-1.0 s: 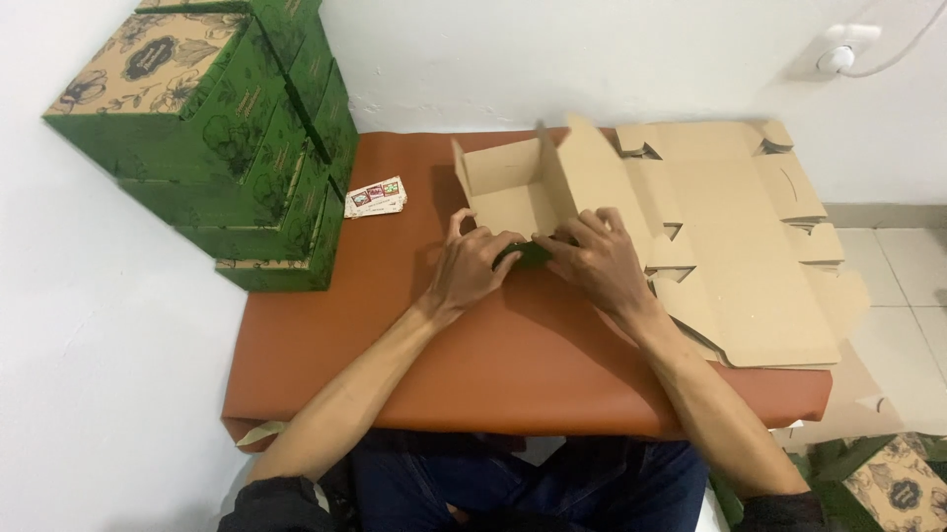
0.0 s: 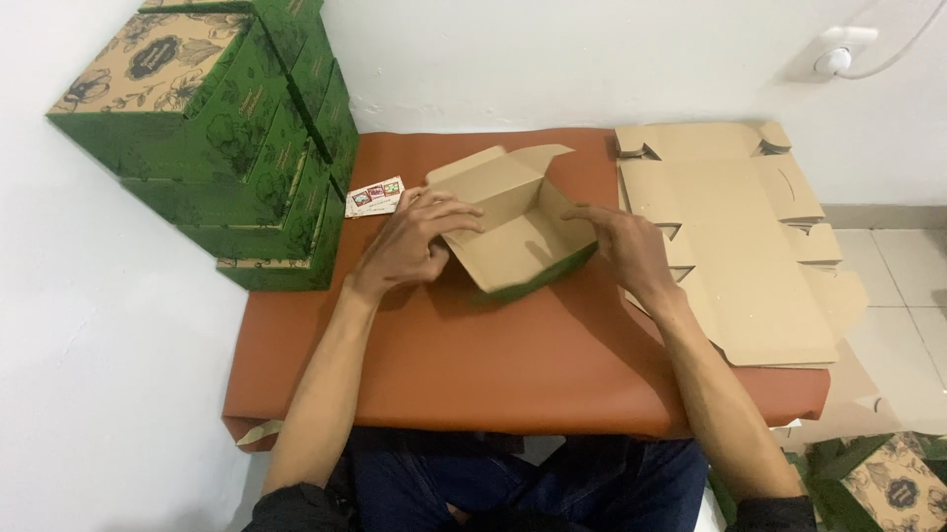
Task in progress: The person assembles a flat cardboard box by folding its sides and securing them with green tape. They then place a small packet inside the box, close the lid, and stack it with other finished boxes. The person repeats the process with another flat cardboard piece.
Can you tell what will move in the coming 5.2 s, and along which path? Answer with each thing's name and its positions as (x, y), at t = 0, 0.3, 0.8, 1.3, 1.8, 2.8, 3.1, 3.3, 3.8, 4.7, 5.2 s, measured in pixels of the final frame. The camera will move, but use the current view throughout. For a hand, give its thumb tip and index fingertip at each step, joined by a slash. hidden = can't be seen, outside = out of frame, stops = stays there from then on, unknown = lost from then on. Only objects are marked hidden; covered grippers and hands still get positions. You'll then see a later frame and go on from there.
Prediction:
green and brown folding cardboard box: (506, 231) (507, 231) (514, 211) (515, 208) (517, 208) (516, 203) (517, 203) (519, 204) (527, 208) (524, 215) (524, 217)
left hand: (437, 248)/(480, 231) (470, 268)/(466, 258) (499, 255)/(499, 247) (500, 258)/(514, 213) (478, 222)/(509, 209) (500, 239)/(500, 225) (508, 245)/(510, 242) (511, 249)/(512, 242) (532, 257)/(522, 241) (408, 207)/(404, 183) (404, 211)/(401, 202)
right hand: (598, 222)/(567, 218) (605, 209)/(583, 223) (546, 270)/(553, 261) (566, 251)/(580, 244) (555, 253)/(566, 241) (548, 258)/(559, 245) (543, 258)/(557, 247) (539, 262)/(554, 251) (585, 205)/(583, 180) (577, 216)/(564, 212) (582, 212)/(566, 205)

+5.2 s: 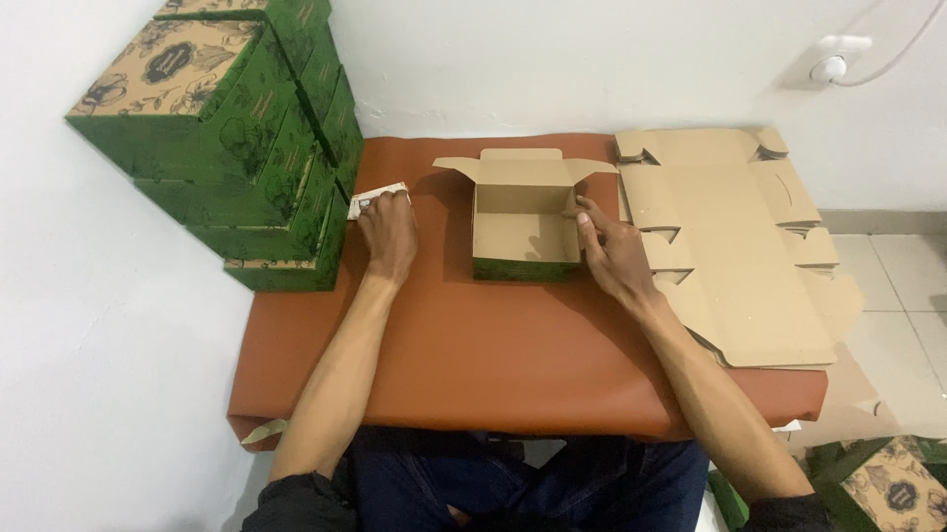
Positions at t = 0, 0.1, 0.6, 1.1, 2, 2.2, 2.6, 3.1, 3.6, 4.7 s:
small white card with colorful pictures: (379, 199) (380, 197) (511, 190) (543, 223) (528, 212) (526, 207) (508, 240) stops
left hand: (407, 215)/(404, 206) (398, 210)/(397, 205) (485, 217)/(495, 220) (516, 245)/(516, 250) (518, 233)/(500, 170) (513, 226)/(509, 182) (483, 196)/(462, 181) (481, 221)/(469, 158) (462, 186)/(458, 173) (469, 201)/(471, 163)
right hand: (582, 215)/(566, 209) (583, 217)/(569, 213) (578, 215)/(575, 195) (568, 224)/(570, 210) (546, 247)/(571, 198) (551, 241)/(563, 211) (592, 207)/(608, 168) (579, 231)/(586, 176) (617, 190)/(680, 155) (611, 203)/(603, 201)

